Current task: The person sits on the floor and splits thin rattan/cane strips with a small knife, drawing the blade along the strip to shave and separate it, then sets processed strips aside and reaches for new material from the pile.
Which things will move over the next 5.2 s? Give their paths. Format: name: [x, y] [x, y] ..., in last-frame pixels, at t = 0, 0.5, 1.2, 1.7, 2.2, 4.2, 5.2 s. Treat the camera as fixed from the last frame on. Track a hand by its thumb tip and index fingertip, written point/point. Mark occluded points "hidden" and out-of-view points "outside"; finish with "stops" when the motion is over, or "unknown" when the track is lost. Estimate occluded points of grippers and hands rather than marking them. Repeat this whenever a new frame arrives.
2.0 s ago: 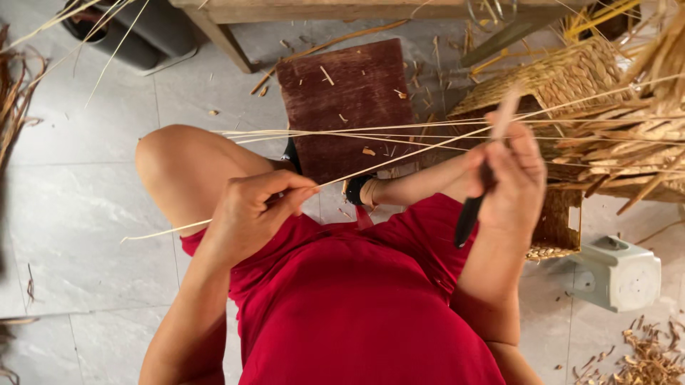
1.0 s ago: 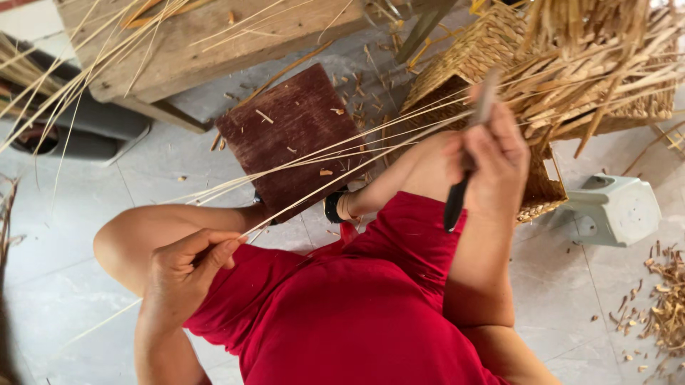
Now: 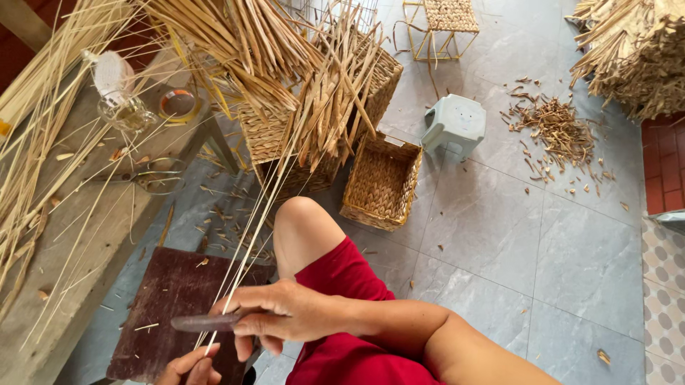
small black-handled knife: [238, 322] [271, 254] [246, 319] [269, 263] [233, 346] [332, 130] [280, 218]
thin pale rattan strip: [238, 280] [238, 284] [226, 289] [208, 303] [213, 305] [207, 279] [223, 256]
left hand: [211, 351]/[214, 336] [195, 383]/[193, 372] outside/[199, 383] outside outside/[184, 383] outside outside
right hand: [243, 325]/[214, 314] [274, 259]/[247, 227] [234, 317]/[214, 312] [251, 257]/[229, 228] [222, 342]/[197, 333] [303, 84]/[307, 98] [257, 200]/[246, 192]

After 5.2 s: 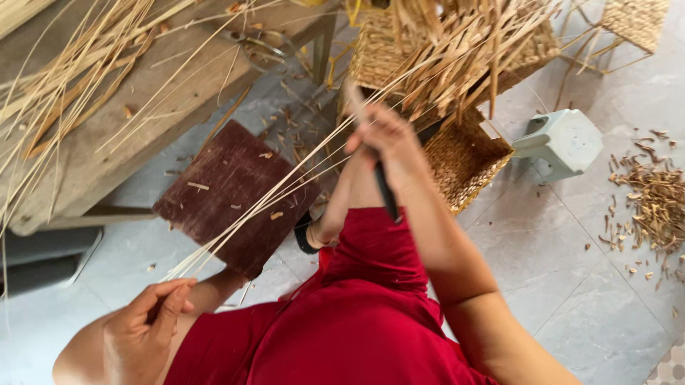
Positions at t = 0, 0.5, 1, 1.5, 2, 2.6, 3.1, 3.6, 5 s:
small black-handled knife: [372, 153] [284, 208] [579, 115] [315, 235] [290, 226] [362, 153] [383, 133] [399, 116] [389, 106]
thin pale rattan strip: [305, 163] [295, 152] [282, 151] [295, 171] [289, 183] [282, 182] [245, 168] [263, 170] [81, 19]
left hand: [185, 292]/[188, 281] [228, 246]/[231, 236] [228, 233]/[235, 227] [249, 244]/[253, 240] [227, 267]/[230, 265] [166, 295]/[171, 288] [22, 319]/[23, 315] [96, 287]/[110, 280] outside
right hand: [361, 125]/[353, 111] [284, 211]/[264, 189] [661, 67]/[630, 75] [306, 227]/[288, 202] [273, 218]/[262, 207] [352, 124]/[346, 110] unknown

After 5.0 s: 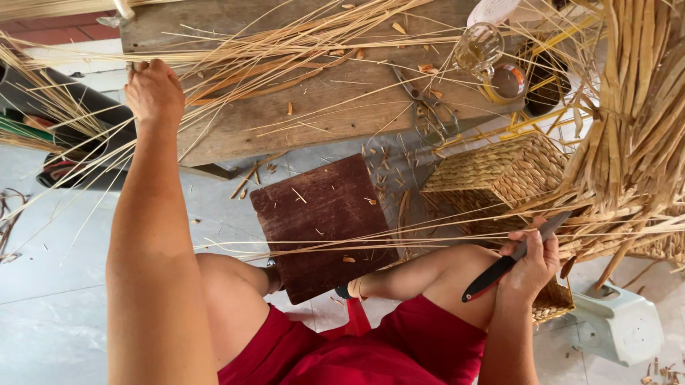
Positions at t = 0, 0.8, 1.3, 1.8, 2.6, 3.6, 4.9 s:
small black-handled knife: [516, 255] [517, 267] [523, 284] [523, 293] outside outside outside
thin pale rattan strip: [310, 48] [268, 62] [268, 62] [268, 62] [268, 62] [268, 62] hidden
wider pale rattan strip: hidden hidden hidden outside [351, 334] [303, 300] [448, 344]
right hand: [535, 232]/[537, 220] [542, 239]/[543, 227] [556, 250]/[556, 238] [552, 262]/[557, 250] [388, 374]/[359, 345] outside/[275, 383] [398, 383]/[389, 351]

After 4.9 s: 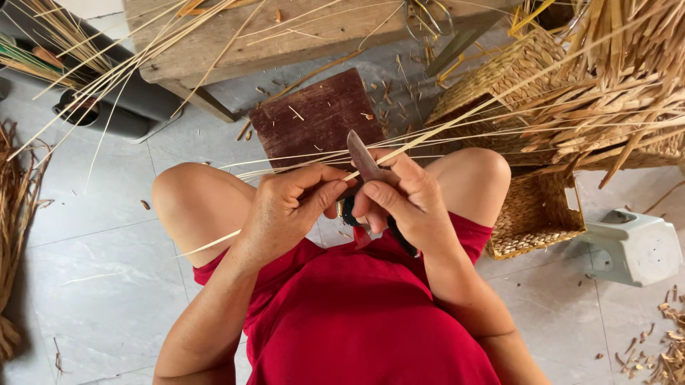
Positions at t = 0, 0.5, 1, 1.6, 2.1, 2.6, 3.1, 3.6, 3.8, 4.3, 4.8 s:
small black-handled knife: [380, 192] [433, 171] [559, 144] [390, 202] [403, 196] [375, 216] [491, 157] [424, 185] [380, 204] [407, 191] [372, 205]
wider pale rattan strip: [417, 140] [416, 151] [406, 143] [412, 150] [410, 157] [415, 156] [403, 159] [405, 156] [403, 152] [409, 154] [394, 155]
left hand: [341, 185]/[348, 181] [324, 193]/[334, 194] [313, 191]/[321, 193] [338, 189]/[345, 186] [332, 201]/[338, 207] [330, 198]/[336, 204] [312, 202]/[319, 209] [334, 194]/[340, 192] [337, 193]/[343, 193] [345, 187]/[350, 184] [334, 190]/[338, 187]
right hand: [374, 183]/[365, 158] [433, 155]/[420, 140] [568, 115]/[563, 84] [384, 191]/[374, 161] [402, 183]/[387, 164] [376, 205]/[364, 173] [490, 131]/[487, 104] [416, 172]/[410, 139] [381, 195]/[372, 173] [413, 166]/[405, 135] [369, 194]/[359, 169]

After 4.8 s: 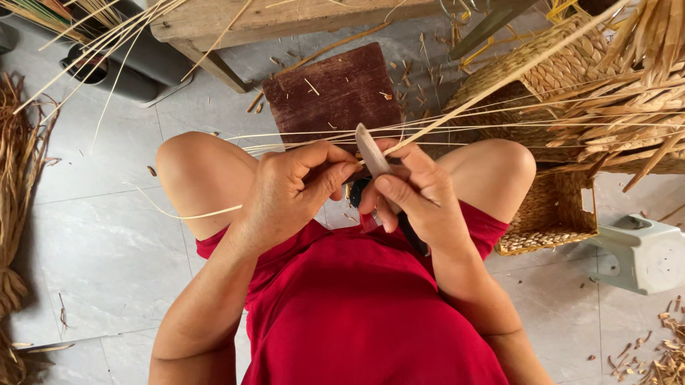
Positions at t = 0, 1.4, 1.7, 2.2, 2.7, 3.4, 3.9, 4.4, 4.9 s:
small black-handled knife: [387, 187] [418, 189] [425, 189] [423, 189] [422, 204] [373, 210] [376, 235] [464, 201] [421, 173]
wider pale rattan strip: [417, 135] [411, 129] [411, 136] [420, 144] [402, 119] [397, 117] [401, 119] [386, 100] [413, 136]
left hand: [349, 167]/[353, 164] [342, 168]/[349, 168] [342, 173]/[349, 173] [343, 180]/[347, 182] [333, 158]/[344, 164] [348, 154]/[354, 154] [345, 154]/[356, 158] [329, 144]/[337, 147] [328, 177]/[333, 173]
right hand: [386, 175]/[377, 147] [405, 185]/[437, 121] [406, 185]/[411, 130] [415, 196]/[405, 149] [418, 205]/[407, 166] [367, 211]/[353, 182] [365, 237]/[330, 231] [460, 189]/[454, 137] [421, 158]/[416, 125]

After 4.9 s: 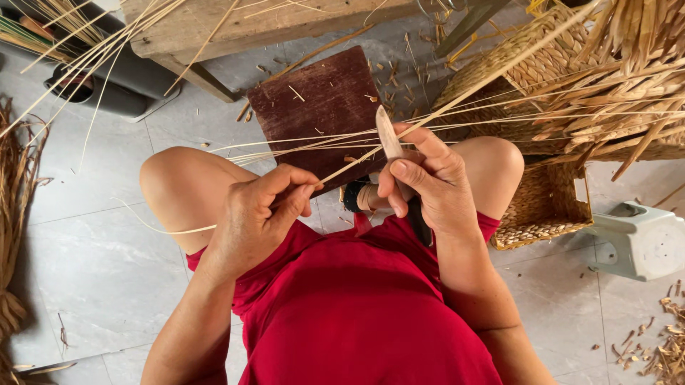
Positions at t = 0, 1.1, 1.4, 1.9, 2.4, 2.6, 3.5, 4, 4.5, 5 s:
small black-handled knife: [401, 176] [377, 201] [379, 201] [386, 195] [407, 187] [441, 176] [443, 176] [390, 188] [408, 175] [378, 181]
wider pale rattan strip: [391, 140] [395, 151] [398, 152] [398, 144] [401, 145] [408, 146] [409, 142] [396, 145] [394, 151] [382, 142]
left hand: [308, 187]/[313, 182] [335, 187]/[337, 181] [335, 184]/[336, 178] [337, 178]/[339, 169] [347, 149]/[343, 147] [291, 135]/[290, 138] [299, 124]/[299, 125] [322, 182]/[324, 181] [348, 178]/[347, 174] [325, 180]/[324, 181]
right hand: [401, 162]/[394, 128] [370, 187]/[363, 160] [383, 185]/[375, 151] [385, 180]/[373, 144] [410, 170]/[400, 130] [445, 159]/[441, 116] [448, 157]/[444, 119] [389, 172]/[383, 143] [413, 153]/[407, 131] [377, 162]/[368, 147]

